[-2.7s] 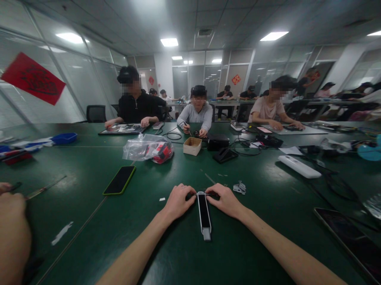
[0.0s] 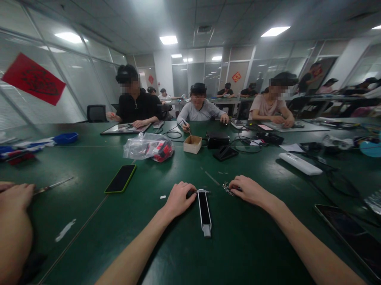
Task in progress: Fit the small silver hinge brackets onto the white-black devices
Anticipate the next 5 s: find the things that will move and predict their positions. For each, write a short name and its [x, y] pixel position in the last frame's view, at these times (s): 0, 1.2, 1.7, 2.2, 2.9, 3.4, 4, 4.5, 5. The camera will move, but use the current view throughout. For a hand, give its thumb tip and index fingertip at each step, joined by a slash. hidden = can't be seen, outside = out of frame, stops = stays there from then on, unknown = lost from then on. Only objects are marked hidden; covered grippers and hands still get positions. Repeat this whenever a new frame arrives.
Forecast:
left hand: [195, 194]/[196, 193] [203, 195]/[205, 196] [204, 197]/[203, 195] [204, 196]/[203, 195] [191, 194]/[192, 192] [193, 194]/[194, 193] stops
right hand: [232, 190]/[230, 190] [208, 195]/[205, 198] [207, 195]/[204, 196] [206, 193]/[204, 194] [214, 192]/[211, 192] [211, 192]/[210, 194] [211, 192]/[210, 193] [218, 186]/[215, 187] [235, 187]/[232, 189]

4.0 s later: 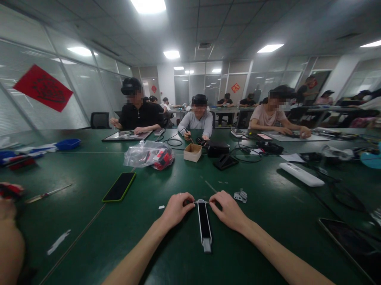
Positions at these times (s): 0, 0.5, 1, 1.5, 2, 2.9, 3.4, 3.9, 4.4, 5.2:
left hand: [194, 206]/[195, 204] [195, 206]/[196, 203] [194, 205]/[195, 203] [195, 205]/[196, 203] [192, 207]/[195, 199] [204, 208]/[203, 208] [198, 202]/[198, 201] [191, 205]/[193, 204] [192, 204]/[194, 204] [196, 205]/[197, 204]
right hand: [211, 203]/[210, 205] [219, 197]/[216, 198] [236, 199]/[233, 201] [232, 204]/[231, 205] [229, 200]/[230, 202] [207, 206]/[205, 209] [211, 202]/[207, 203] stops

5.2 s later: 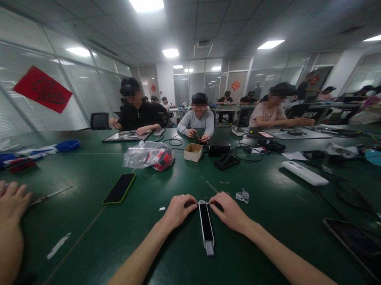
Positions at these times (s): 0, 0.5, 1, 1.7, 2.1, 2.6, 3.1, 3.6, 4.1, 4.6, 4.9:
right hand: [212, 205]/[209, 206] [217, 204]/[212, 202] [239, 195]/[237, 197] [235, 206]/[236, 208] [232, 209]/[234, 211] [222, 207]/[222, 206] [214, 204]/[213, 205] [212, 205]/[211, 206] [212, 205]/[209, 203] stops

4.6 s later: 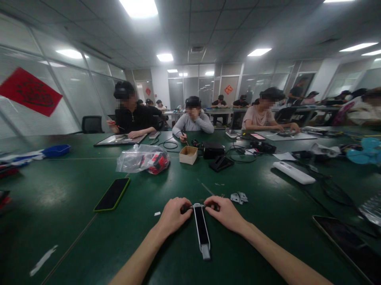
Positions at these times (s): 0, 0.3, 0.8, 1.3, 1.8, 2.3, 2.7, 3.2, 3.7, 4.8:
right hand: [207, 208]/[203, 206] [206, 208]/[203, 206] [205, 208]/[202, 206] [205, 208]/[202, 206] [205, 208]/[202, 206] [205, 208]/[202, 206] [215, 201]/[211, 197] [234, 206]/[231, 207] [233, 210]/[233, 211] [232, 205]/[231, 209]

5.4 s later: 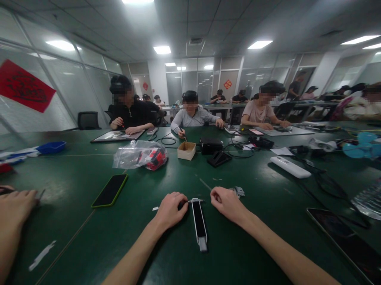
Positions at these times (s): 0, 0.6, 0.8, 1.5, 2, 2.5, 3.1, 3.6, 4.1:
right hand: [213, 197]/[212, 199] [206, 202]/[204, 202] [205, 202]/[203, 201] [203, 203]/[201, 201] [202, 203]/[200, 200] [203, 203]/[201, 200] [203, 203]/[201, 200] [216, 193]/[213, 189] [224, 191]/[220, 190]

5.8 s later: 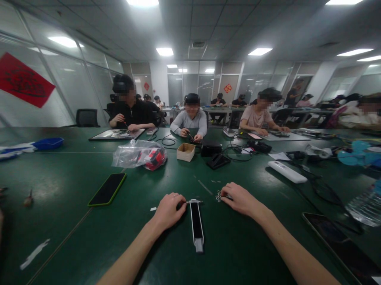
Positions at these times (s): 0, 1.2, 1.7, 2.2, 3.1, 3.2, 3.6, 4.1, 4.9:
right hand: [222, 199]/[222, 198] [205, 202]/[203, 205] [204, 204]/[204, 205] [204, 203]/[201, 202] [207, 200]/[203, 196] [215, 194]/[210, 191] [224, 195]/[219, 196] [223, 197]/[221, 198] [220, 196]/[219, 197]

